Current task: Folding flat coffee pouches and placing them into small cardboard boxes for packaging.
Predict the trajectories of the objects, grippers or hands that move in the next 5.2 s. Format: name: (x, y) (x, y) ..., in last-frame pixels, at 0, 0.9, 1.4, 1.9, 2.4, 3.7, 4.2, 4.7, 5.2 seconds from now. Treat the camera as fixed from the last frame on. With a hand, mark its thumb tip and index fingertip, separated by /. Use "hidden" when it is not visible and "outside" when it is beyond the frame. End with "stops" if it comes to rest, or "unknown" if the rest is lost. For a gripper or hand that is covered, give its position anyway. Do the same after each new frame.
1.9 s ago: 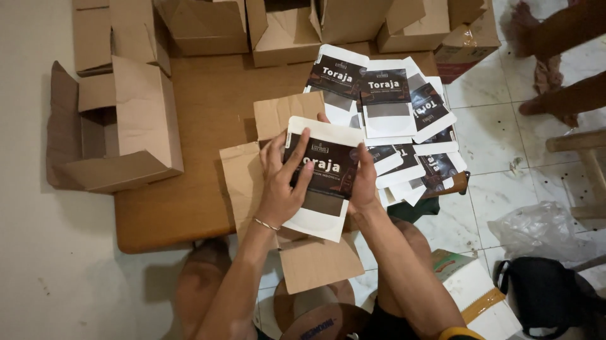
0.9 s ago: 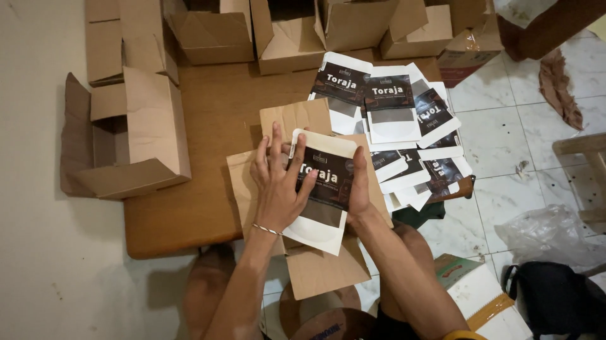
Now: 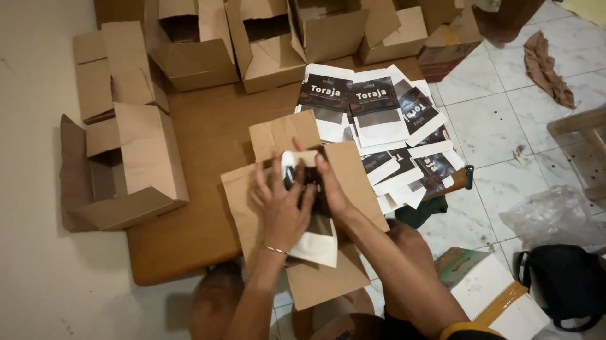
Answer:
black and white Toraja coffee pouch: (309, 205) (299, 192) (291, 189) (293, 188) (296, 189) (295, 201) (301, 196) (302, 194) (306, 192)
left hand: (312, 187)/(307, 164) (318, 185)/(300, 149) (306, 180)/(271, 146) (308, 180)/(276, 144) (319, 187)/(291, 148) (320, 193)/(319, 161) (320, 186)/(312, 155) (317, 178)/(297, 149) (310, 179)/(301, 153)
right hand: (318, 150)/(298, 144) (326, 150)/(294, 159) (311, 170)/(293, 176) (313, 169)/(295, 175) (315, 158)/(294, 154) (345, 157)/(297, 174) (338, 148)/(303, 168) (325, 150)/(313, 170) (331, 152)/(315, 167)

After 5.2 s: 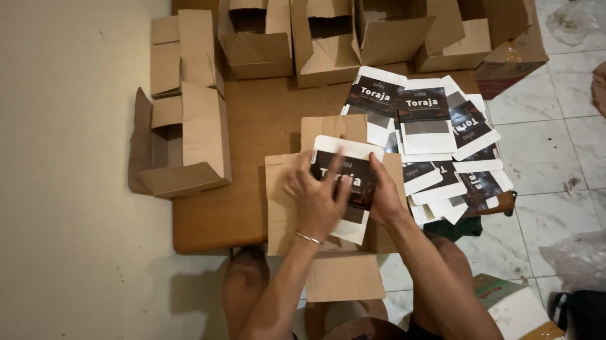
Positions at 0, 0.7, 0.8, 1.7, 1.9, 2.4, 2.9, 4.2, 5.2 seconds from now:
black and white Toraja coffee pouch: (343, 188) (354, 188) (354, 188) (350, 191) (352, 192) (358, 193) (356, 196) (335, 186) (337, 187)
left hand: (348, 176)/(343, 149) (348, 177)/(348, 152) (356, 185)/(357, 159) (341, 184)/(341, 154) (344, 189)/(343, 157) (340, 186)/(329, 148) (339, 186)/(330, 152) (314, 177)/(308, 146) (313, 186)/(323, 150)
right hand: (373, 151)/(354, 165) (384, 153)/(368, 161) (384, 155)/(370, 161) (373, 157)/(367, 172) (373, 156)/(369, 174) (374, 156)/(373, 171) (372, 164)/(367, 167) (353, 182)/(359, 143) (354, 182)/(349, 147)

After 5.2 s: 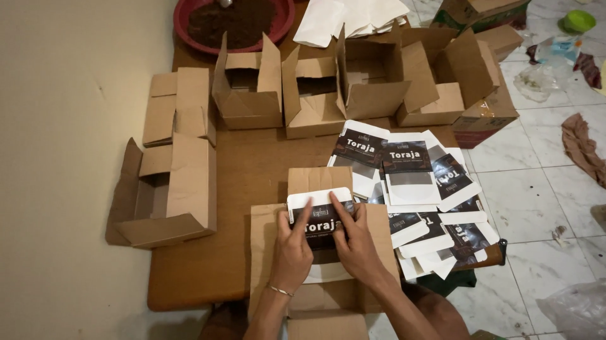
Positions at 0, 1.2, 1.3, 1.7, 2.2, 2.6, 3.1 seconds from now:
left hand: (299, 233)/(308, 198) (327, 231)/(321, 202) (329, 233)/(323, 204) (328, 234)/(322, 204) (328, 239)/(303, 205) (326, 241)/(314, 211) (322, 236)/(306, 205)
right hand: (339, 229)/(332, 195) (335, 231)/(331, 197) (334, 232)/(325, 202) (333, 236)/(323, 204) (338, 239)/(337, 203) (337, 244)/(334, 209) (338, 241)/(340, 205)

